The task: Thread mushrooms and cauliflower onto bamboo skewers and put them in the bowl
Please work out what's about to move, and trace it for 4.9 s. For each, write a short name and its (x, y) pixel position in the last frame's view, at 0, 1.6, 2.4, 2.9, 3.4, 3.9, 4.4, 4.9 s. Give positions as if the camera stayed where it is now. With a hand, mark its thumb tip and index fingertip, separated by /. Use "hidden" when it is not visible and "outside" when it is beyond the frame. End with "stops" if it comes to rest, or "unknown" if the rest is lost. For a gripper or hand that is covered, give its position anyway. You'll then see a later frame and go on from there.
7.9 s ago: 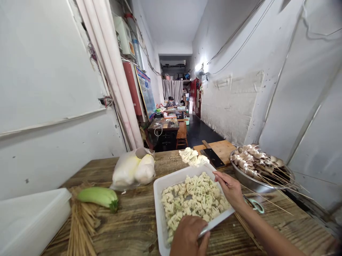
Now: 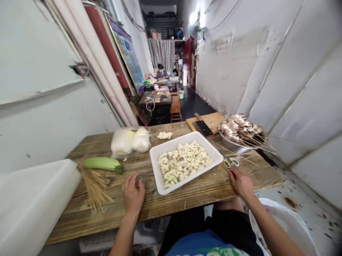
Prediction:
thin bamboo skewer: hidden (238, 177) (216, 172) (216, 164) (204, 169) (205, 183) stops
left hand: (142, 180)/(141, 174) (178, 154)/(179, 149) (179, 152)/(178, 153) (178, 151)/(178, 151) (176, 150)/(177, 148) stops
right hand: (230, 171)/(229, 172) (238, 183)/(238, 180) (220, 174)/(218, 172) (216, 165)/(213, 164) (193, 158)/(188, 155) (190, 164)/(186, 164) stops

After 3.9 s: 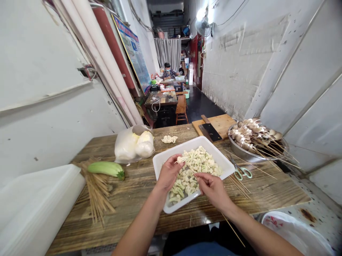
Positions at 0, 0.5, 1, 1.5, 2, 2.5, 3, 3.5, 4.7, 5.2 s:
thin bamboo skewer: (215, 203) (213, 201) (214, 201) (216, 203) (217, 203) (214, 202) (212, 194) (211, 194) (221, 187) (218, 185)
cauliflower floret: (181, 161) (181, 160) (181, 161) (183, 162) (184, 162) (183, 161) (186, 163) (189, 165) (207, 161) (199, 165)
left hand: (184, 163)/(181, 155) (181, 160)/(180, 156) (182, 161)/(181, 157) (185, 163)/(184, 158) (186, 163)/(185, 159) (186, 163)/(185, 159) (189, 164)/(188, 160) (192, 166)/(191, 161) (191, 172)/(189, 169) (182, 154)/(181, 153)
right hand: (197, 178)/(192, 177) (197, 177)/(192, 174) (197, 177)/(192, 175) (197, 176)/(193, 175) (197, 173)/(194, 176) (195, 172)/(193, 175) (193, 165)/(192, 169) (193, 164)/(196, 172) (209, 161)/(206, 163) (202, 166)/(199, 168)

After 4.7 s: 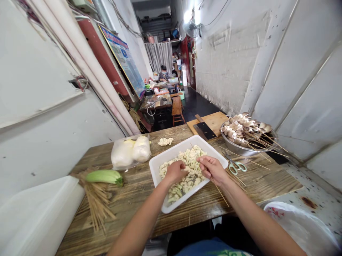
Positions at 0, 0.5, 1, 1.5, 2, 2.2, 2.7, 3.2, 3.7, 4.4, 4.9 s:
thin bamboo skewer: (214, 183) (211, 181) (207, 182) (208, 183) (207, 183) (207, 183) (207, 183) (208, 183) (208, 184) (206, 181) (201, 181)
cauliflower floret: (199, 159) (191, 163) (185, 169) (184, 170) (184, 168) (185, 167) (185, 167) (185, 167) (185, 167) (186, 164) (183, 164)
left hand: (187, 171)/(185, 169) (175, 154)/(175, 154) (174, 155)/(171, 150) (173, 154)/(172, 152) (175, 156)/(172, 156) (175, 156)/(173, 156) (174, 155)/(172, 156) (175, 156)/(174, 156) (176, 155)/(175, 155) (183, 159)/(183, 157) (182, 158)/(181, 154)
right hand: (200, 158)/(199, 161) (194, 164)/(193, 167) (188, 169)/(189, 172) (187, 171)/(188, 174) (188, 169)/(189, 171) (188, 167)/(189, 171) (188, 168)/(188, 172) (188, 168)/(188, 172) (189, 167)/(189, 171) (190, 164)/(190, 169) (186, 163)/(187, 170)

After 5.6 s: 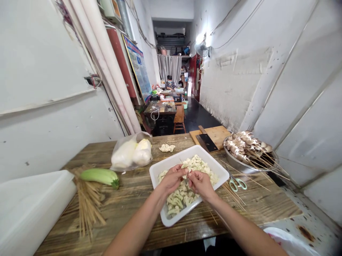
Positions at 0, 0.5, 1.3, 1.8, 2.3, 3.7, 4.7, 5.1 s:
thin bamboo skewer: (203, 198) (202, 197) (209, 191) (218, 187) (213, 185) stops
cauliflower floret: (186, 176) (185, 174) (193, 169) (206, 163) (198, 170) stops
cauliflower floret: (185, 169) (185, 168) (191, 165) (206, 158) (195, 167) stops
left hand: (189, 171)/(188, 168) (184, 166)/(183, 165) (183, 166)/(183, 165) (190, 185)/(191, 179) (185, 160)/(183, 157) stops
right hand: (188, 173)/(189, 180) (188, 173)/(189, 179) (196, 169)/(195, 173) (208, 165)/(207, 168) (200, 171)/(201, 175) (197, 173)/(199, 178) stops

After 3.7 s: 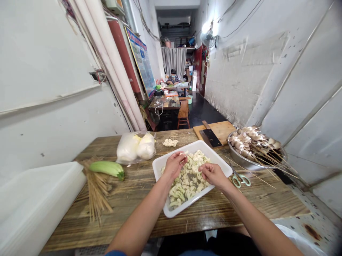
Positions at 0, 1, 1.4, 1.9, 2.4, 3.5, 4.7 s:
thin bamboo skewer: (213, 180) (213, 180) (213, 179) (214, 179) (212, 178) (219, 176) (219, 176)
cauliflower floret: (197, 166) (197, 165) (198, 166) (199, 166) (199, 164) (206, 160) (206, 160)
cauliflower floret: (194, 162) (195, 162) (195, 162) (196, 162) (196, 161) (204, 157) (204, 157)
cauliflower floret: (184, 154) (183, 154) (184, 154) (186, 156) (191, 160) (200, 154) (200, 154)
left hand: (186, 154)/(183, 153) (187, 155)/(184, 153) (186, 155)/(185, 153) (188, 157)/(187, 154) (192, 161)/(192, 155) (191, 162)/(188, 161) (190, 167)/(187, 162)
right hand: (199, 168)/(201, 173) (199, 168)/(200, 172) (199, 168)/(200, 172) (200, 167)/(201, 172) (200, 164)/(201, 169) (209, 161)/(208, 164) (209, 161)/(207, 164)

